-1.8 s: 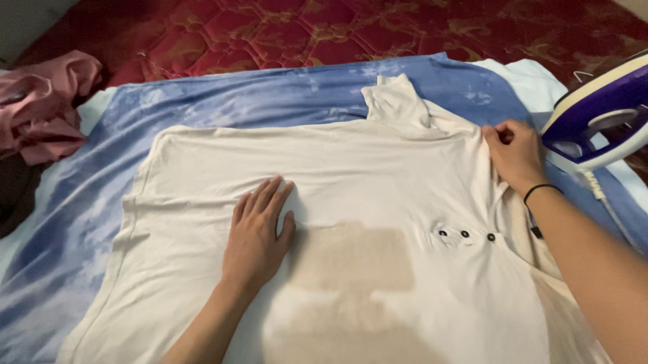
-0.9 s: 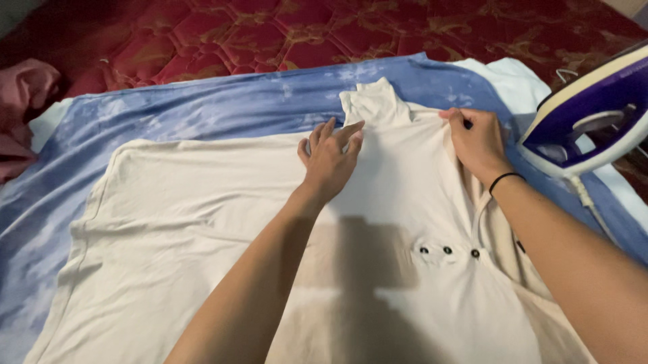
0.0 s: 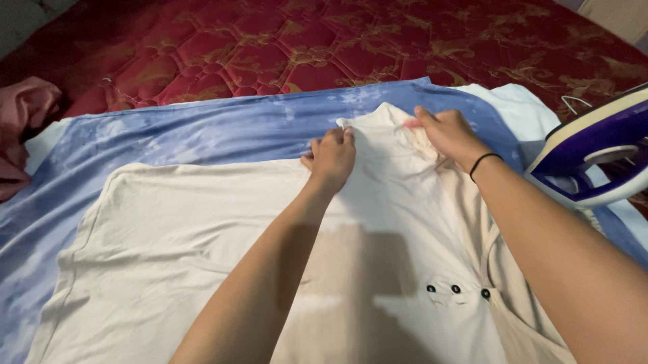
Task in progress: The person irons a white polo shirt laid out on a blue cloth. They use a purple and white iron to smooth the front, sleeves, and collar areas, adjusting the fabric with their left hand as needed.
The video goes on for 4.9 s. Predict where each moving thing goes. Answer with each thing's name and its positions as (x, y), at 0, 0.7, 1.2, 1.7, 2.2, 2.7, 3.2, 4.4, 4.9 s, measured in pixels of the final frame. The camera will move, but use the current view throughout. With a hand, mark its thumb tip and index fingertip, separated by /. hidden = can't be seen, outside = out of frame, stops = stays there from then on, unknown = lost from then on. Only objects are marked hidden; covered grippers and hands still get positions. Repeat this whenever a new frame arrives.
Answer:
purple and white iron: (594, 150) (594, 150) (594, 150) (622, 136) (560, 170) (444, 250) (473, 209) (405, 252) (400, 224)
white polo shirt: (306, 275) (309, 289) stops
left hand: (351, 128)/(345, 132) (373, 216)/(373, 184) (464, 319)/(467, 286) (453, 298)/(456, 288) (379, 266)/(381, 242) (354, 263)/(337, 219) (361, 269)/(345, 228) (301, 271)/(294, 229) (301, 273)/(294, 230)
right hand: (419, 111)/(409, 127) (392, 215)/(392, 171) (549, 199)/(569, 200) (619, 167)/(624, 159) (558, 140)/(577, 159) (400, 242)/(450, 221) (430, 190)/(488, 192) (361, 239)/(410, 237) (353, 207)/(406, 199)

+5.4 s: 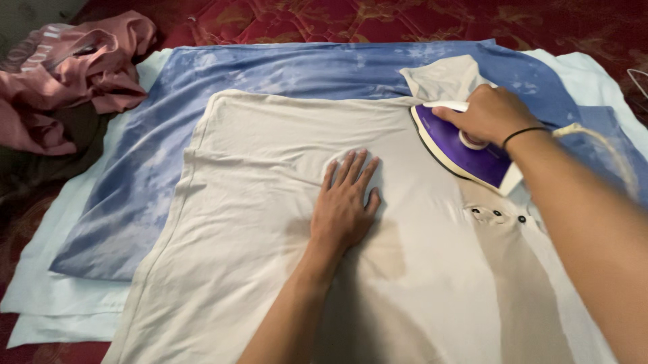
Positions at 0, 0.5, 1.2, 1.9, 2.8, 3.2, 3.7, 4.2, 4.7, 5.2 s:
purple and white iron: (468, 147) (462, 179) (454, 150) (456, 163) (443, 177) (424, 181) (381, 189) (365, 190) (354, 190) (346, 178)
white polo shirt: (367, 224) (367, 224) (367, 224) (367, 224) (367, 224) (362, 216) (359, 215) (355, 210) stops
left hand: (375, 192)/(373, 157) (376, 192)/(373, 156) (374, 191)/(371, 154) (374, 189)/(373, 153) (192, 168)/(169, 137) (175, 164)/(165, 166) (162, 163)/(154, 169) (167, 166)/(160, 149) (178, 163)/(175, 142) (204, 176)/(171, 144)
right hand: (432, 114)/(476, 122) (426, 156)/(471, 167) (418, 126)/(464, 131) (422, 143)/(463, 150) (403, 163)/(450, 171) (387, 165)/(433, 174) (343, 176)/(384, 180) (325, 179)/(365, 177) (315, 179)/(357, 172) (305, 163)/(352, 156)

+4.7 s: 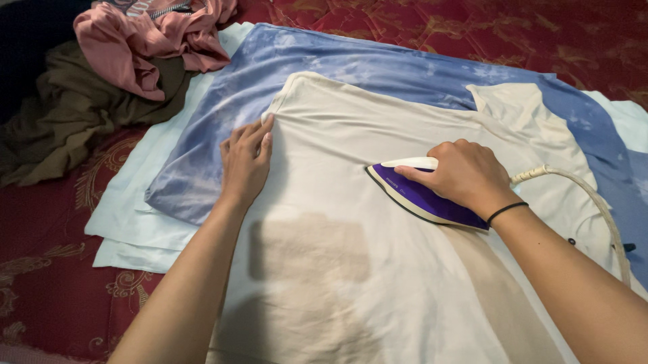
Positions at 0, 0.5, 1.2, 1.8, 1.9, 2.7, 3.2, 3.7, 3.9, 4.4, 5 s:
purple and white iron: (429, 192) (423, 180) (425, 171) (415, 180) (414, 178) (397, 151) (399, 140) (400, 162) (399, 170) (385, 160) (391, 146)
left hand: (272, 136)/(272, 118) (288, 152)/(267, 119) (287, 153)/(274, 120) (281, 103)/(291, 106) (285, 105)/(295, 111) (275, 85)/(278, 81) (285, 95)/(280, 83) (328, 150)/(333, 121) (306, 150)/(304, 120) (275, 150)/(267, 117) (276, 149)/(268, 115)
right hand: (396, 175)/(433, 177) (388, 158)/(430, 161) (391, 143)/(434, 159) (381, 162)/(414, 166) (380, 160)/(418, 165) (366, 128)/(406, 133) (369, 106)/(409, 123) (366, 135)/(407, 149) (368, 148)/(405, 160) (354, 137)/(393, 143) (360, 116)/(401, 131)

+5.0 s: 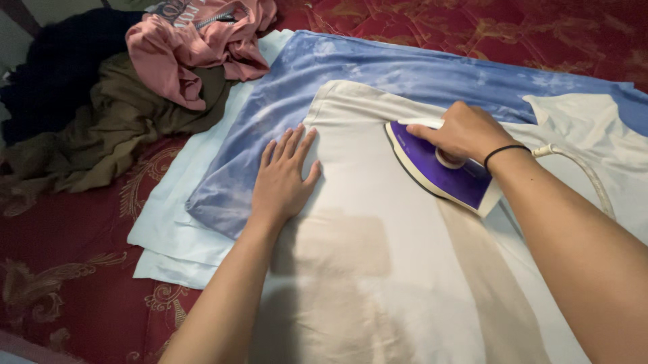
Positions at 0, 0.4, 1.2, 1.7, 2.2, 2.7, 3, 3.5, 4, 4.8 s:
purple and white iron: (443, 165) (433, 187) (397, 191) (370, 175) (357, 153) (363, 146) (374, 166) (364, 169) (358, 152) (363, 152)
left hand: (317, 165)/(311, 128) (317, 164)/(310, 128) (304, 156)/(302, 123) (306, 158)/(296, 121) (303, 158)/(305, 129) stops
right hand: (409, 131)/(455, 149) (400, 166)/(439, 177) (364, 167)/(395, 177) (338, 154)/(371, 149) (329, 128)/(361, 121) (331, 115)/(366, 116) (338, 139)/(376, 148) (333, 146)/(367, 143) (329, 126)/(364, 125) (328, 127)/(365, 126)

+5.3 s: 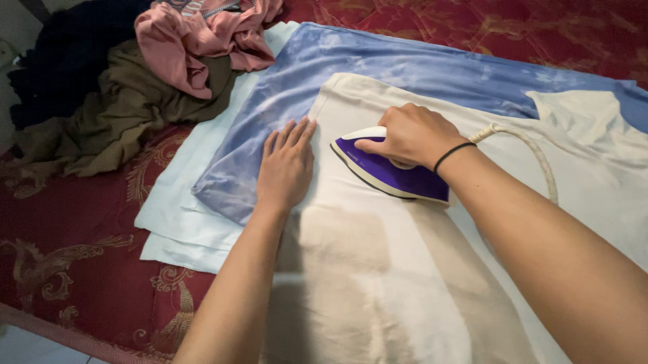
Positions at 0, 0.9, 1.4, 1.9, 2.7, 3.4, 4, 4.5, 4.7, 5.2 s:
purple and white iron: (392, 165) (559, 214) (557, 226) (529, 228) (503, 178) (489, 209) (468, 192) (467, 184) (460, 195) (460, 203)
left hand: (308, 150)/(311, 122) (313, 151)/(320, 120) (446, 203)/(468, 167) (333, 161)/(327, 128) unknown
right hand: (357, 149)/(385, 145) (518, 184)/(565, 202) (508, 200)/(547, 215) (490, 210)/(519, 212) (473, 143)/(516, 160) (451, 188)/(491, 204) (435, 163)/(467, 164) (445, 143)/(435, 135) (435, 158)/(429, 152) (439, 177)/(422, 149)

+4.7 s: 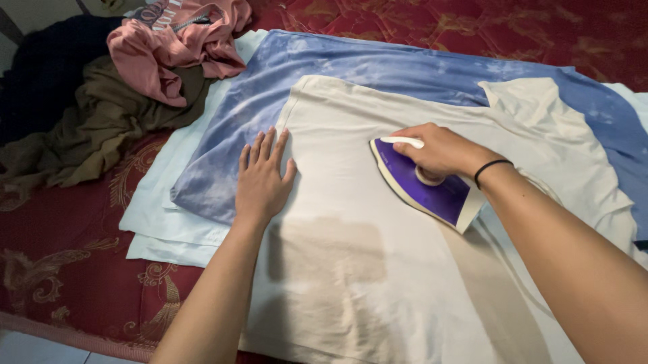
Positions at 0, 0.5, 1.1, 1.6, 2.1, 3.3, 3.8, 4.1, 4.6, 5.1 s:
purple and white iron: (425, 181) (421, 188) (391, 154) (394, 180) (381, 185) (363, 178) (349, 178) (339, 169) (335, 149) (341, 163)
right hand: (399, 148)/(395, 143) (400, 165)/(383, 140) (371, 125)/(371, 110) (364, 151)/(360, 139) (358, 154)/(358, 139) (332, 150)/(330, 143) (323, 155)/(325, 141) (313, 148)/(317, 132) (311, 119)/(322, 109) (309, 142)/(313, 135)

